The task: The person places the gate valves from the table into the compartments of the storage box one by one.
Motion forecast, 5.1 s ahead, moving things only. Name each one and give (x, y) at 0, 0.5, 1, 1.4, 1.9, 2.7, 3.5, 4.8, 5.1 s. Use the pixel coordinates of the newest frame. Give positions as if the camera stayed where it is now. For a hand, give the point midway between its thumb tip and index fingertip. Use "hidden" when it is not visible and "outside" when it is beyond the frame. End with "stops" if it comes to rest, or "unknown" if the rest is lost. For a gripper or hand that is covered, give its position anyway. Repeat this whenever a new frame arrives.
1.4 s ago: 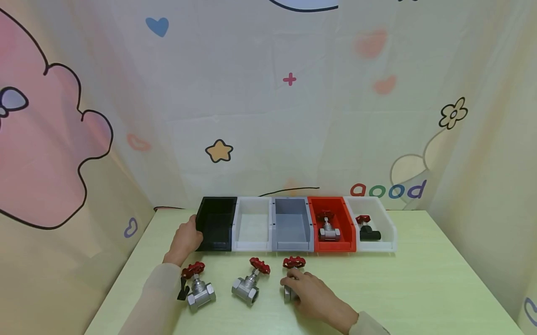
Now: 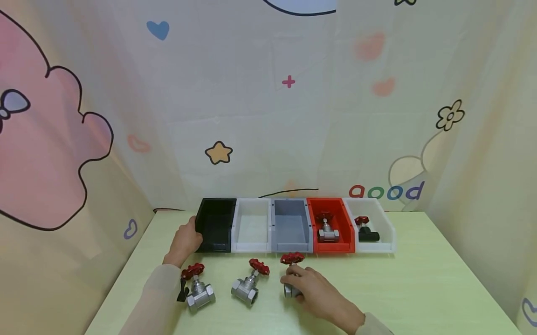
silver gate valve with red handwheel: (292, 276) (292, 270) (293, 254) (293, 244) (294, 232) (291, 218) (291, 218) (289, 225) (289, 226)
right hand: (290, 282) (290, 278) (291, 264) (291, 254) (291, 241) (288, 227) stops

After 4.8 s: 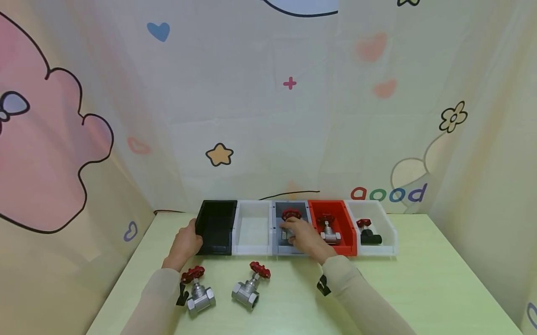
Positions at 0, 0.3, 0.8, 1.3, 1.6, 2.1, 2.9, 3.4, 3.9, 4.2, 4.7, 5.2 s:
right hand: (287, 228) (286, 230) (284, 230) (285, 231) (286, 231) (286, 232) (282, 229) (282, 227) (285, 223) (289, 221) (300, 217) (316, 215)

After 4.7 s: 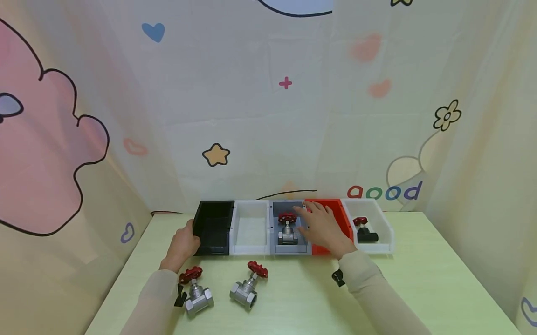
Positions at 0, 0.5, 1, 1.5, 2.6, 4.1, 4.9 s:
right hand: (297, 216) (313, 214) (329, 212) (343, 213) (373, 217) (380, 219) (380, 219)

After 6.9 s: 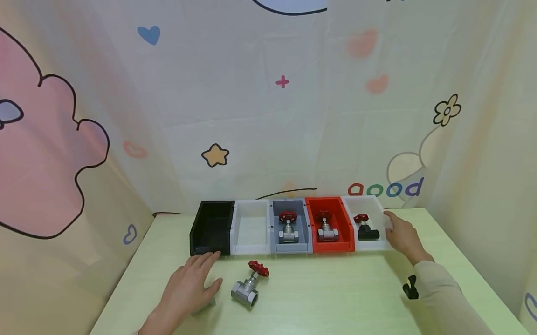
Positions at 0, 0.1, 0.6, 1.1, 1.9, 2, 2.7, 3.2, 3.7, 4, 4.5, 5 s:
silver gate valve with red handwheel: (197, 290) (197, 290) (197, 290) (198, 289) (199, 289) (199, 289) (200, 287) (200, 284) (202, 275) (202, 266) (200, 252) (205, 238)
left hand: (227, 259) (226, 262) (220, 280) (216, 290) (218, 291) (218, 291) (218, 290) (216, 287) (214, 279) (213, 270) (211, 256) (215, 242)

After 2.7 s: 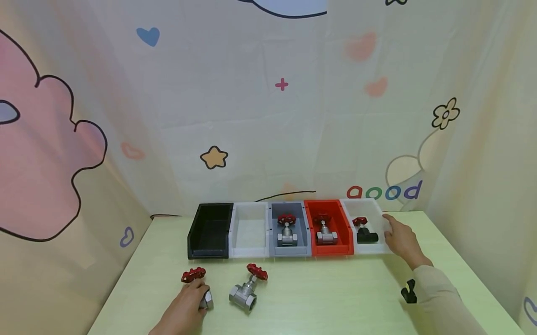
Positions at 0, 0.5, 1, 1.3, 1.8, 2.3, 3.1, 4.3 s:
silver gate valve with red handwheel: (198, 290) (198, 287) (199, 278) (200, 269) (198, 255) (203, 240) (208, 229) (212, 228)
left hand: (216, 293) (214, 290) (212, 282) (211, 273) (210, 259) (213, 245) (218, 233) (222, 231)

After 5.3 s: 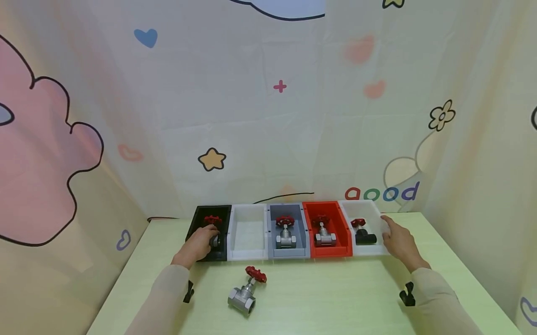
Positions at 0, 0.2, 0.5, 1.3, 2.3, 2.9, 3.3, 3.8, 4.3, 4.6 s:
left hand: (221, 233) (221, 234) (221, 234) (223, 229) (229, 224) (239, 242) (248, 262) (257, 286) (258, 298) (257, 300)

